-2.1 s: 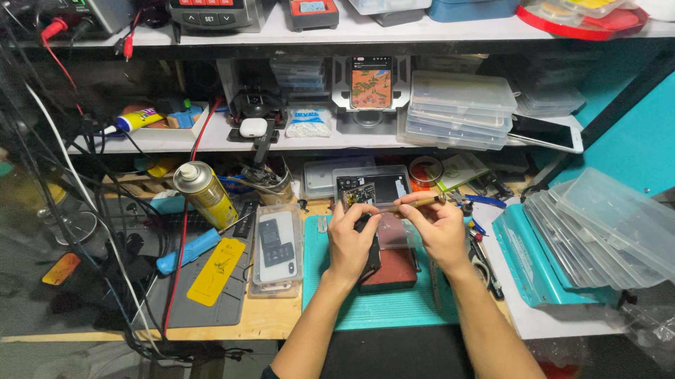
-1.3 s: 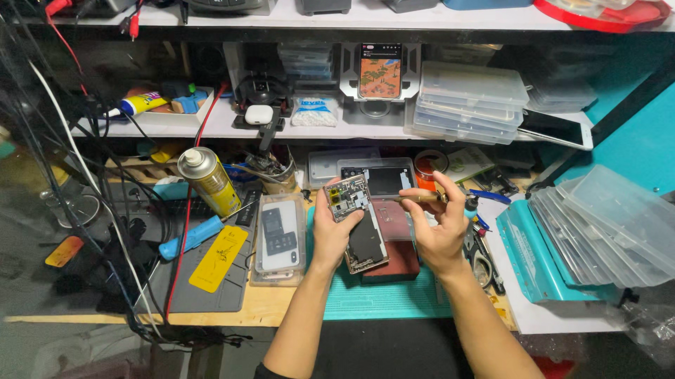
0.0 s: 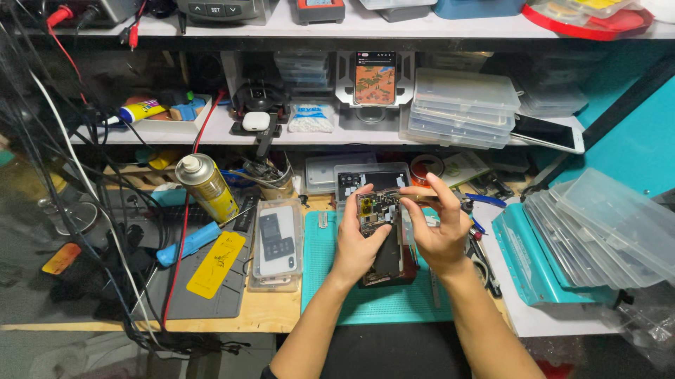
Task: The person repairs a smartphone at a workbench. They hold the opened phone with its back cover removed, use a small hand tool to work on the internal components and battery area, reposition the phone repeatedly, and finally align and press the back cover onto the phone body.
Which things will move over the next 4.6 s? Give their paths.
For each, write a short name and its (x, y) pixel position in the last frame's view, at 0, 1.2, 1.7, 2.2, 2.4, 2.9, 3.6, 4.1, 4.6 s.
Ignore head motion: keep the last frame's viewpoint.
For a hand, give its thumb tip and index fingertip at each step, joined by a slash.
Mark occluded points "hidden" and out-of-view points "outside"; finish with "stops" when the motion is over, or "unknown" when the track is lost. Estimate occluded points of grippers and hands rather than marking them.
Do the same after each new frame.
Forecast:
opened smartphone body: (381, 234) (390, 206) (386, 205) (377, 208) (375, 210) (362, 232) (383, 237) (376, 222) (339, 233)
small brass-handled screwdriver: (416, 192) (429, 203) (417, 199) (417, 203) (412, 204) (389, 190) (418, 211) (414, 208) (416, 221)
left hand: (390, 227)/(371, 186) (398, 195)/(388, 187) (395, 194)/(385, 186) (385, 197)/(375, 190) (381, 197)/(370, 189) (361, 195)/(347, 187) (389, 211)/(379, 199) (382, 208)/(369, 193) (344, 216)/(323, 203)
right hand: (406, 199)/(432, 173) (419, 208)/(430, 190) (425, 190)/(423, 183) (408, 205)/(412, 192) (401, 208)/(408, 191) (378, 191)/(382, 183) (409, 211)/(415, 205) (401, 210)/(404, 200) (407, 224)/(406, 217)

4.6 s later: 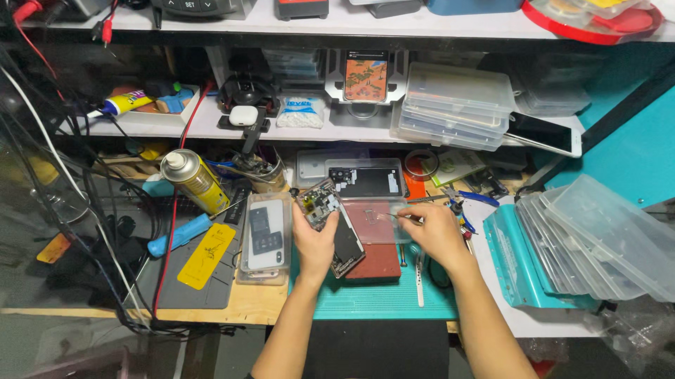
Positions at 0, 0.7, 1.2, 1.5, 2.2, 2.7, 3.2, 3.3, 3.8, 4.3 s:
opened smartphone body: (331, 227) (349, 224) (342, 227) (348, 222) (358, 219) (360, 220) (358, 220) (359, 220) (363, 217) (365, 220)
small brass-handled screwdriver: (409, 217) (412, 211) (411, 218) (418, 223) (410, 218) (412, 219) (411, 218) (413, 211) (410, 200) (412, 199)
left hand: (336, 210)/(316, 196) (351, 212)/(337, 190) (341, 220)/(307, 182) (363, 223)/(353, 208) (373, 212)/(368, 207) (373, 212)/(369, 207) (371, 213)/(364, 194) (368, 211)/(354, 181) (365, 209)/(343, 171) (371, 209)/(349, 171)
right hand: (400, 219)/(399, 212) (401, 213)/(403, 208) (401, 219)/(402, 213) (403, 227)/(404, 216) (394, 221)/(395, 212) (397, 222)/(397, 213) (400, 219)/(400, 209) (402, 210)/(403, 201) (399, 199)/(401, 192) (403, 199)/(404, 191)

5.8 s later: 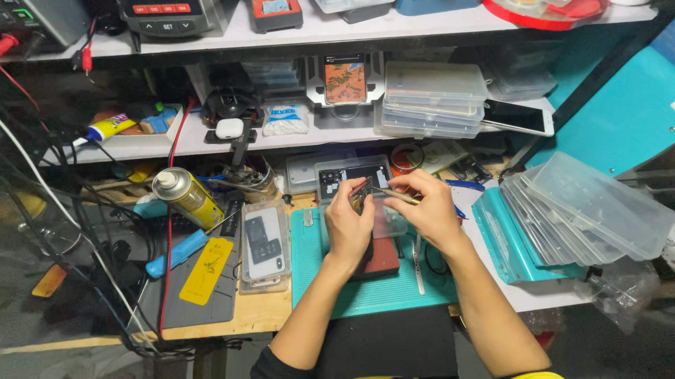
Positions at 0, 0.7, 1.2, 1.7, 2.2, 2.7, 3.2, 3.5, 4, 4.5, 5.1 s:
opened smartphone body: (361, 211) (358, 216) (358, 217) (351, 222) (316, 225) (328, 218) (352, 230) (354, 229) stops
small brass-handled screwdriver: (401, 196) (395, 192) (393, 191) (404, 193) (397, 212) (405, 205) (404, 198) (399, 200) stops
left hand: (370, 196)/(361, 181) (365, 194)/(356, 180) (363, 194)/(353, 179) (360, 217)/(349, 197) (322, 215)/(316, 199) (333, 214)/(328, 191) (357, 214)/(349, 193) (362, 209)/(338, 182) (362, 205)/(358, 199) stops
right hand: (385, 198)/(391, 182) (384, 195)/(387, 181) (382, 194)/(388, 180) (390, 196)/(391, 185) (390, 216)/(391, 213) (396, 209)/(397, 202) (395, 202)/(396, 195) (389, 205)/(391, 197) (385, 209)/(386, 200) stops

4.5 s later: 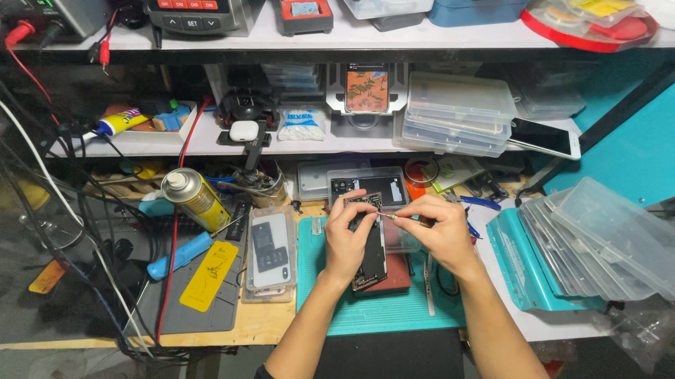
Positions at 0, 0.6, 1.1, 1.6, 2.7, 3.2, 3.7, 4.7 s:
opened smartphone body: (369, 240) (368, 241) (368, 240) (362, 220) (371, 212) (371, 210) (368, 197) (375, 186)
small brass-handled screwdriver: (412, 218) (411, 219) (419, 210) (430, 213) (405, 215) (394, 213) (397, 216) (400, 213)
left hand: (374, 215)/(371, 209) (373, 217)/(372, 210) (370, 238)/(357, 194) (365, 221)/(357, 191) (369, 210)/(368, 185) (370, 210)/(368, 186) (367, 211)/(357, 184) (368, 210)/(368, 173)
right hand: (398, 222)/(399, 214) (399, 222)/(399, 214) (411, 212)/(411, 205) (416, 215)/(418, 202) (394, 216)/(393, 206) (393, 216)/(390, 207) (387, 221)/(390, 208) (390, 215)/(395, 202)

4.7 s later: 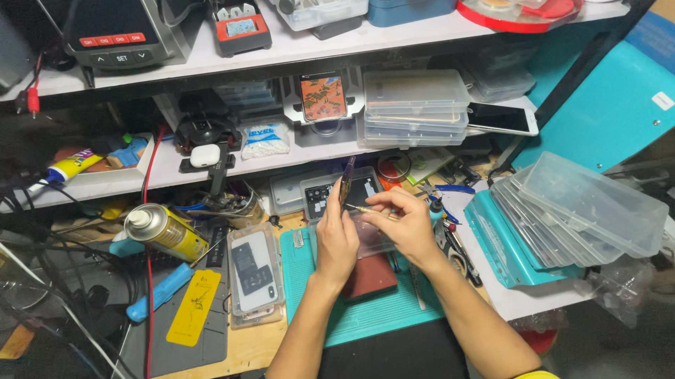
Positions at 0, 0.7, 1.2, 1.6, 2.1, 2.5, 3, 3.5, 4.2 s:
opened smartphone body: (346, 189) (338, 191) (279, 207) (269, 214) (263, 219) (260, 222) stops
small brass-handled screwdriver: (376, 212) (369, 211) (395, 181) (393, 199) (357, 213) (361, 176) (348, 178) (393, 166) (375, 184)
black phone back cover: (341, 197) (341, 197) (341, 197) (341, 197) (341, 197) (341, 197) (310, 207) (297, 187) (314, 226)
small black camera bracket: hidden hidden (316, 196) (316, 196) (316, 196) (316, 196) (322, 192) (343, 161) (338, 193)
left hand: (343, 213)/(337, 177) (333, 215)/(329, 177) (286, 212)/(265, 192) (275, 220)/(246, 198) (269, 223)/(241, 203) (265, 227)/(237, 207) stops
right hand: (366, 215)/(369, 202) (360, 215)/(361, 205) (399, 186)/(384, 179) (381, 209)/(377, 207) (349, 222)/(349, 228) (368, 188)/(367, 180) (356, 200)/(349, 174) (396, 168)/(387, 157) (373, 192)/(374, 183)

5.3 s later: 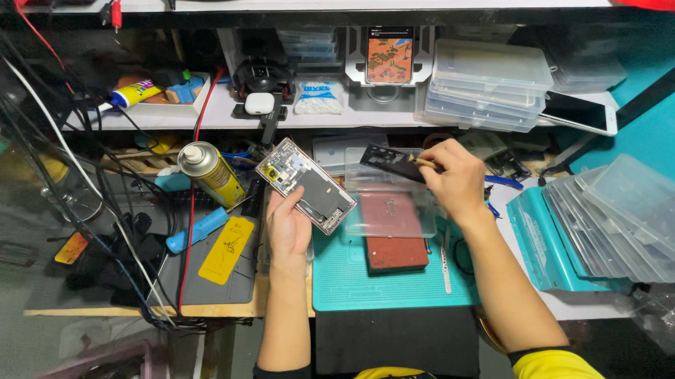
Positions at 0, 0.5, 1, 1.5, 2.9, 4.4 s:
opened smartphone body: (306, 185) (306, 184) (301, 187) (299, 190) (365, 191) (334, 202)
small brass-handled screwdriver: (425, 162) (403, 208) (427, 170) (406, 178) (378, 179) (424, 182)
black phone back cover: (399, 164) (389, 200) (405, 175) (395, 192) (430, 205) (394, 195)
small black camera bracket: (382, 156) (361, 211) (361, 211) (361, 211) (365, 164) (309, 180)
left hand: (299, 190)/(291, 165) (304, 190)/(291, 163) (299, 192)/(294, 165) (298, 194)/(288, 170) (349, 185)/(365, 177) (296, 185)/(310, 176)
right hand: (421, 162)/(423, 157) (402, 209)/(407, 202) (425, 169)/(426, 164) (402, 187)/(409, 178) (363, 182)/(372, 170) (410, 195)/(422, 191)

